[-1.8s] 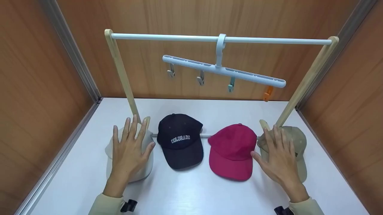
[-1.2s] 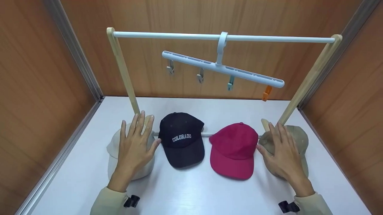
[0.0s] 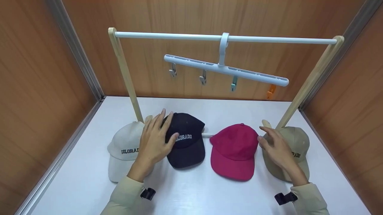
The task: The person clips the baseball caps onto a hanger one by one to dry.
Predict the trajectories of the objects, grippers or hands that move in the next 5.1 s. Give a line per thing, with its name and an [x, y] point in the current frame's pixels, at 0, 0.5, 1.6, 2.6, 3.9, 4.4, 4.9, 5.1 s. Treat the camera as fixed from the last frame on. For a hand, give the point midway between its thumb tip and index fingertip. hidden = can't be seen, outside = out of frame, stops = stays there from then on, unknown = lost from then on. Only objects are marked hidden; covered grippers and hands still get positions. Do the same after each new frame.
red baseball cap: [234, 151] [234, 151] [234, 151] [233, 150] [234, 147] [231, 148] [226, 147] [225, 147]
left hand: [173, 123] [180, 123] [192, 124] [197, 127] [217, 126] stops
right hand: [257, 132] [254, 129] [246, 127] [243, 125] [234, 124] stops

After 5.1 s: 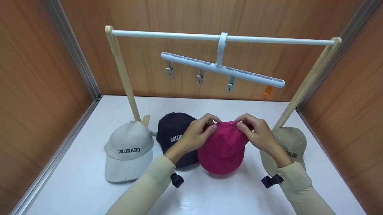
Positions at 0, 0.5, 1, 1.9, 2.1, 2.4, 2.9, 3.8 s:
red baseball cap: [223, 147] [223, 145] [227, 144] [234, 139] [237, 138] [246, 136] [253, 136] [271, 131]
left hand: [216, 125] [218, 125] [222, 122] [230, 116] [233, 115] [241, 114] [249, 113] [262, 96]
right hand: [233, 124] [235, 126] [241, 124] [251, 119] [254, 117] [263, 116] [268, 118] [275, 107]

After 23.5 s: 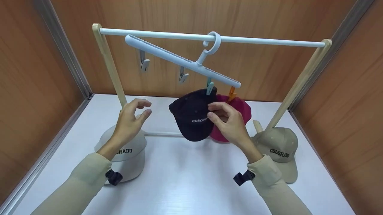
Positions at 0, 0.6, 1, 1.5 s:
left hand: [147, 108] [121, 116] [116, 119] [117, 122]
right hand: [206, 111] [203, 122] [198, 128] [195, 132]

